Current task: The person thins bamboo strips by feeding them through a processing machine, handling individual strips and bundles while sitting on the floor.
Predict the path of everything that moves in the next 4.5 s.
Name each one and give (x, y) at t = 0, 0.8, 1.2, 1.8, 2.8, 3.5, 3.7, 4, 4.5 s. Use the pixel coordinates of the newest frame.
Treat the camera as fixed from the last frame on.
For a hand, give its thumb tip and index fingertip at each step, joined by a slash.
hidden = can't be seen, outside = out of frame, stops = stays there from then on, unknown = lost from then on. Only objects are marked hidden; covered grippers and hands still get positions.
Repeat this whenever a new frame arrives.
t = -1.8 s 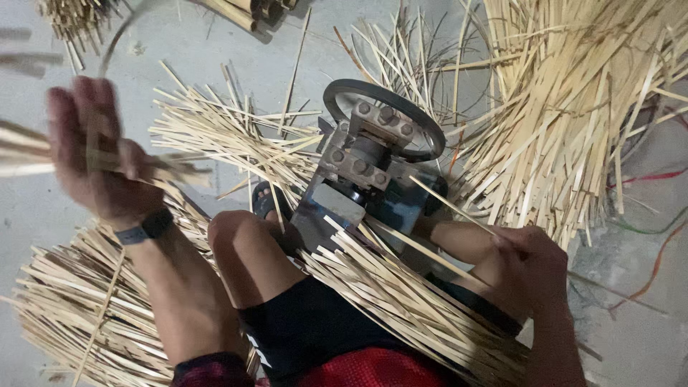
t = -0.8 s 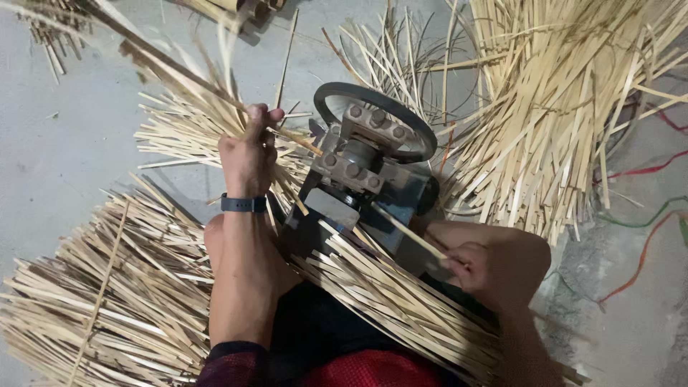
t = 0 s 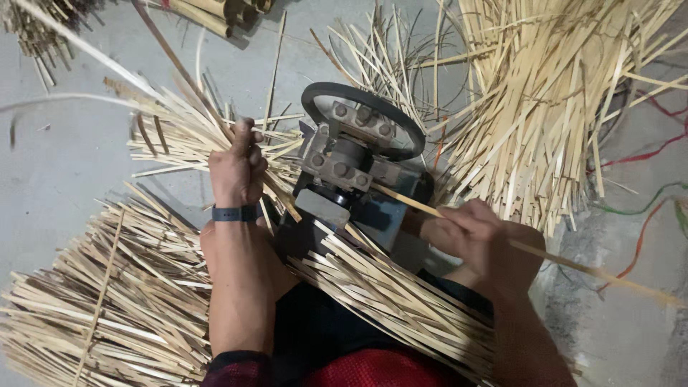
bunch of thin bamboo shavings: (193, 118) (175, 127) (187, 110) (308, 101) (188, 128) (203, 124) (207, 129) (219, 136) (176, 143)
bamboo strip: (516, 244) (172, 97) (258, 151) (501, 224) hidden hidden hidden hidden hidden
bamboo strip: hidden hidden hidden hidden hidden (466, 226) (412, 204) hidden hidden
left hand: (242, 122)/(253, 125) (224, 114)/(230, 120) (262, 151)/(260, 146) (339, 162)/(342, 159) (225, 120)/(246, 128) (258, 122)/(263, 135) (268, 126)/(265, 134) (278, 132)/(277, 143) (209, 126)/(221, 130)
right hand: (442, 226)/(444, 212) (409, 279)/(411, 279) (406, 234)/(407, 219) (460, 212)/(466, 221) (417, 263)/(420, 258) (425, 213)/(418, 205) (429, 215)/(425, 212) (414, 260)/(419, 262) (409, 280)/(414, 280)

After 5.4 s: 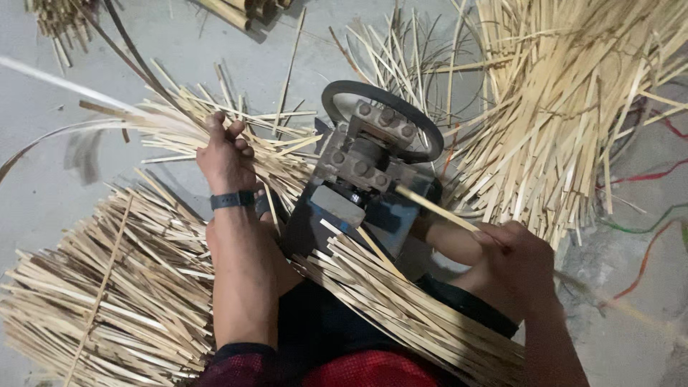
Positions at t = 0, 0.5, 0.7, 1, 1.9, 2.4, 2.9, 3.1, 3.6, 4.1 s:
bunch of thin bamboo shavings: (183, 124) (218, 116) (220, 118) (197, 118) (222, 120) (198, 96) (446, 132) (375, 105) (204, 115) (238, 97)
bamboo strip: (516, 249) (397, 195) (264, 117) (191, 97) hidden hidden hidden hidden hidden hidden
bamboo strip: hidden hidden hidden hidden (454, 228) (203, 79) (570, 112) (601, 146) (537, 251) (281, 125)
left hand: (211, 118)/(223, 116) (284, 123)/(286, 130) (277, 120)/(282, 128) (239, 110)/(250, 113) (286, 123)/(286, 133) (250, 92)/(255, 104) (461, 212)/(456, 210) (414, 159)/(424, 162) (248, 106)/(260, 123) (288, 110)/(303, 123)
right hand: (477, 237)/(479, 229) (437, 220)/(437, 211) (434, 236)/(437, 237) (413, 285)/(416, 280) (434, 224)/(431, 202) (442, 236)/(450, 225) (490, 173)/(480, 162) (556, 191)/(537, 192) (522, 251)/(525, 247) (468, 261)/(476, 259)

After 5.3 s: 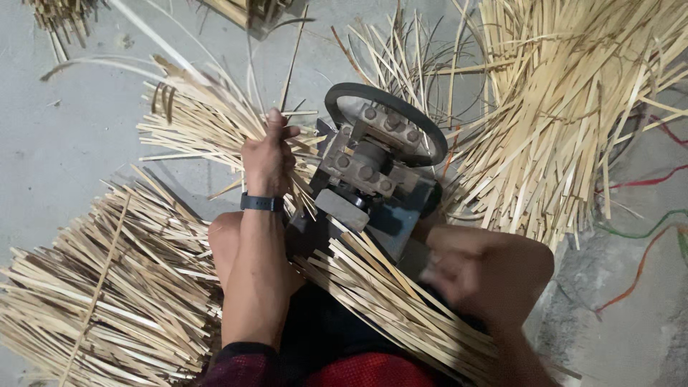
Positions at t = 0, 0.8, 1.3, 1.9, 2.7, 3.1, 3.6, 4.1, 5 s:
bunch of thin bamboo shavings: (228, 110) (208, 110) (227, 99) (193, 110) (222, 106) (218, 104) (204, 97) (176, 115) (233, 99)
bamboo strip: hidden (529, 259) (399, 193) hidden hidden hidden hidden hidden hidden
bamboo strip: hidden hidden hidden (452, 279) (438, 213) (352, 131) hidden hidden hidden
bamboo strip: hidden hidden hidden hidden hidden hidden (451, 294) (473, 279) (254, 104)
left hand: (273, 111)/(289, 127) (256, 110)/(268, 124) (286, 113)/(298, 124) (227, 104)/(251, 109) (280, 113)/(280, 127) (289, 116)/(272, 108) (247, 107)/(258, 106) (204, 108)/(222, 121) (290, 112)/(301, 122)
right hand: (418, 286)/(426, 262) (490, 245)/(487, 231) (454, 242)/(458, 229) (437, 270)/(436, 262) (423, 216)/(422, 206) (438, 218)/(435, 214) (424, 263)/(423, 268) (456, 280)/(452, 274) (428, 266)/(432, 257)

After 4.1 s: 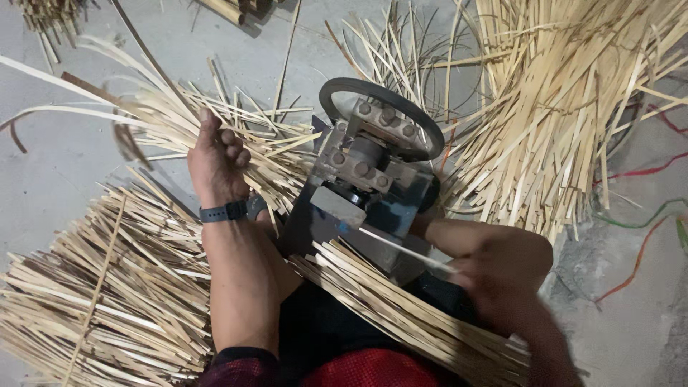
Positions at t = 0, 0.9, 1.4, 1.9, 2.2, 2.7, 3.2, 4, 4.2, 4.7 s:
bunch of thin bamboo shavings: (172, 118) (228, 101) (181, 121) (208, 113) (216, 113) (204, 64) (337, 109) (232, 103) (239, 99) (187, 94)
bamboo strip: (473, 277) (250, 106) (160, 85) hidden hidden hidden hidden hidden hidden hidden
bamboo strip: hidden hidden (493, 266) (475, 236) (297, 135) (306, 150) (596, 153) (478, 237) (408, 202) hidden
left hand: (200, 110)/(218, 123) (286, 113)/(297, 123) (211, 110)/(231, 116) (276, 120)/(267, 127) (273, 116)/(276, 123) (297, 120)/(292, 117) (376, 159)/(384, 165) (292, 120)/(288, 125) (296, 121)/(298, 125) (239, 105)/(255, 106)
right hand: (455, 279)/(452, 273) (428, 265)/(432, 256) (475, 260)/(472, 254) (445, 229)/(452, 219) (454, 237)/(456, 229) (424, 214)/(425, 186) (570, 199)/(565, 197) (465, 231)/(465, 228) (461, 236)/(468, 234) (413, 291)/(415, 281)

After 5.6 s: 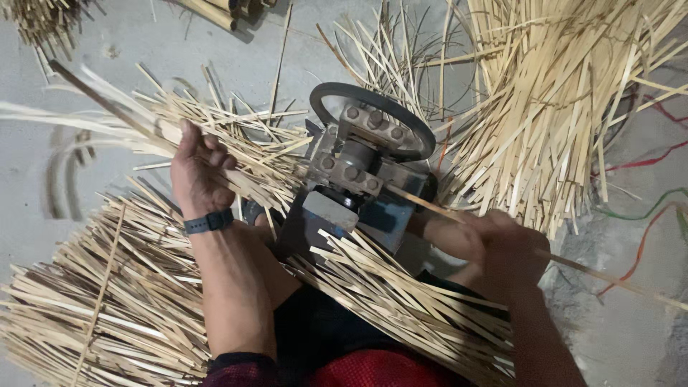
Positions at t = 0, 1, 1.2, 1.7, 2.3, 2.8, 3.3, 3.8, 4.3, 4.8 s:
bunch of thin bamboo shavings: (156, 134) (169, 119) (166, 127) (208, 120) (201, 104) (168, 127) (208, 111) (191, 118) (123, 40) (426, 120)
bamboo strip: hidden (447, 281) (469, 258) (454, 221) hidden hidden hidden hidden hidden hidden
bamboo strip: hidden hidden hidden hidden (462, 285) (519, 249) (392, 194) (184, 93) hidden hidden
bamboo strip: hidden hidden hidden hidden hidden hidden hidden (492, 279) (480, 280) (446, 220)
left hand: (184, 124)/(199, 130) (211, 115)/(229, 114) (200, 116)/(214, 125) (271, 123)/(273, 134) (252, 113)/(271, 122) (194, 115)/(217, 122) (267, 118)/(274, 126) (253, 115)/(251, 122) (187, 35)/(189, 49) (407, 214)/(409, 194)
right hand: (470, 233)/(470, 223) (440, 278)/(439, 271) (477, 259)/(476, 258) (453, 221)/(453, 215) (430, 275)/(430, 265) (484, 236)/(486, 233) (452, 237)/(461, 232) (469, 275)/(464, 268) (470, 267)/(475, 248) (426, 224)/(426, 204)

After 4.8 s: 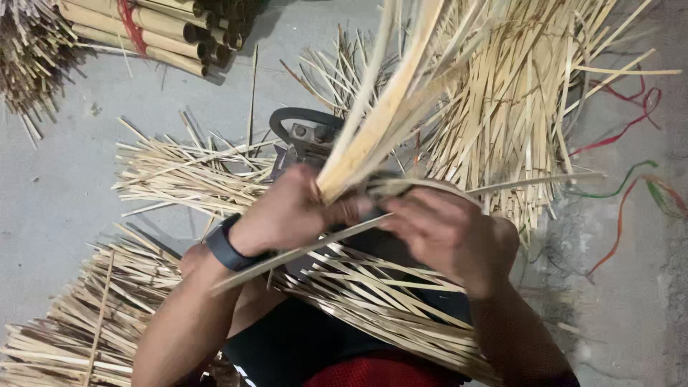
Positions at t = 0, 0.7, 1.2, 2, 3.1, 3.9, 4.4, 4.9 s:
bunch of thin bamboo shavings: (376, 124) (164, 141) (158, 129) (359, 56) (377, 92) stops
small bundle of bamboo strips: (392, 306) (392, 306) (392, 306) (400, 299) (408, 284) (394, 283) stops
bamboo strip: (409, 213) (437, 217) hidden hidden hidden hidden hidden hidden
bamboo strip: hidden hidden hidden hidden hidden (423, 224) (276, 175) (212, 169)
left hand: (361, 209)/(364, 191) (222, 144)/(231, 153) (216, 137)/(219, 136) (402, 78)/(385, 73) (344, 315)/(346, 317) (252, 187)/(253, 188) (262, 163)/(270, 165) (201, 162)/(213, 159)
right hand: (391, 219)/(389, 201) (411, 212)/(406, 210) (408, 277)/(410, 261) (393, 284)/(397, 270) (394, 273)/(399, 253) (390, 215)/(389, 205) (394, 261)/(396, 259) (410, 264)/(409, 256)

